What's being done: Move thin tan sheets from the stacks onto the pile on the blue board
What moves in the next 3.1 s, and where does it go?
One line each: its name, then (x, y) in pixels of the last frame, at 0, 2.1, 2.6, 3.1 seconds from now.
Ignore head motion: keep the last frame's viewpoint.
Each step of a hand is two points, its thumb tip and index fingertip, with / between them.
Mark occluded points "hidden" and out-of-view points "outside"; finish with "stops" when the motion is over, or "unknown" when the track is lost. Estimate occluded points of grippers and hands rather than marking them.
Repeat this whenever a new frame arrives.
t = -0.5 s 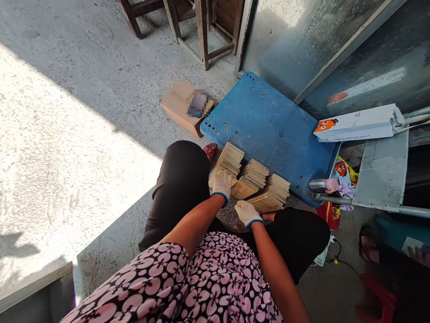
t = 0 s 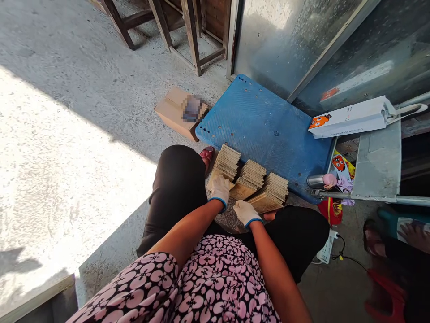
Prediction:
thin tan sheet: (215, 181) hidden hidden (241, 130)
right hand: (235, 207)/(235, 212) (232, 202)/(232, 206) (232, 204)/(231, 208) (227, 205)/(226, 209)

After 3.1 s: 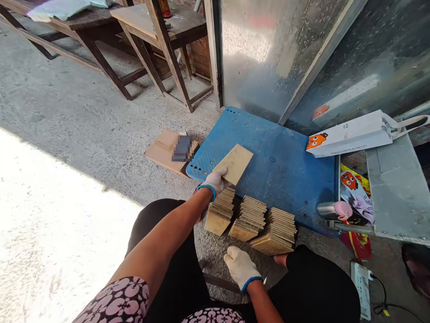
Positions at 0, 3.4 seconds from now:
left hand: (228, 167)/(226, 165) (216, 219)/(213, 221)

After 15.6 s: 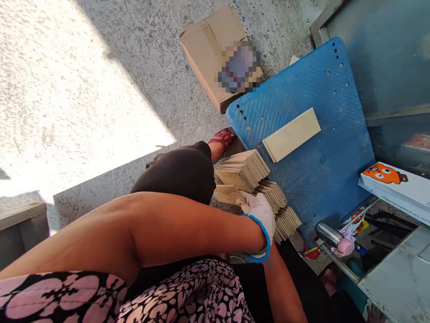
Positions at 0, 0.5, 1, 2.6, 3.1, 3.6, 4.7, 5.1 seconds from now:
thin tan sheet: hidden (272, 218) (298, 207) (324, 149) (320, 146) (330, 155) (336, 175) (336, 175)

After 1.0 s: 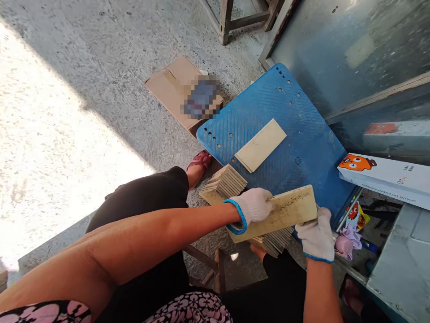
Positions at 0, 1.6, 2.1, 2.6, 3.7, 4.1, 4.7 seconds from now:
thin tan sheet: (277, 213) (285, 152) (282, 150) (291, 156) (300, 173) stops
left hand: (272, 206)/(267, 212) (257, 135)/(258, 136) (255, 137)/(253, 139) (260, 140)/(258, 138) (215, 216)/(221, 202) (212, 215)/(211, 208) (206, 221)/(206, 216)
right hand: (315, 208)/(309, 208) (305, 198)/(293, 203) (296, 195)/(288, 204) (295, 198)/(289, 205) (305, 207)/(301, 216) (301, 212)/(300, 225) (302, 215)/(302, 229)

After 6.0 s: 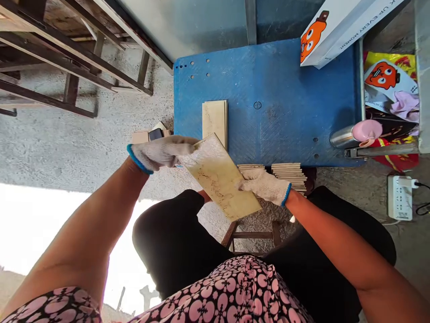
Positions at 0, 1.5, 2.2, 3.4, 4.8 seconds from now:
thin tan sheet: (219, 178) (211, 122) (214, 122) (212, 118) (227, 131)
left hand: (197, 155)/(205, 154) (206, 122)/(207, 122) (207, 130)/(205, 130) (227, 121)/(204, 112) (219, 187)/(209, 190)
right hand: (234, 189)/(235, 188) (241, 163)/(245, 172) (242, 162)/(244, 170) (241, 165)/(246, 173) (253, 157)/(265, 166)

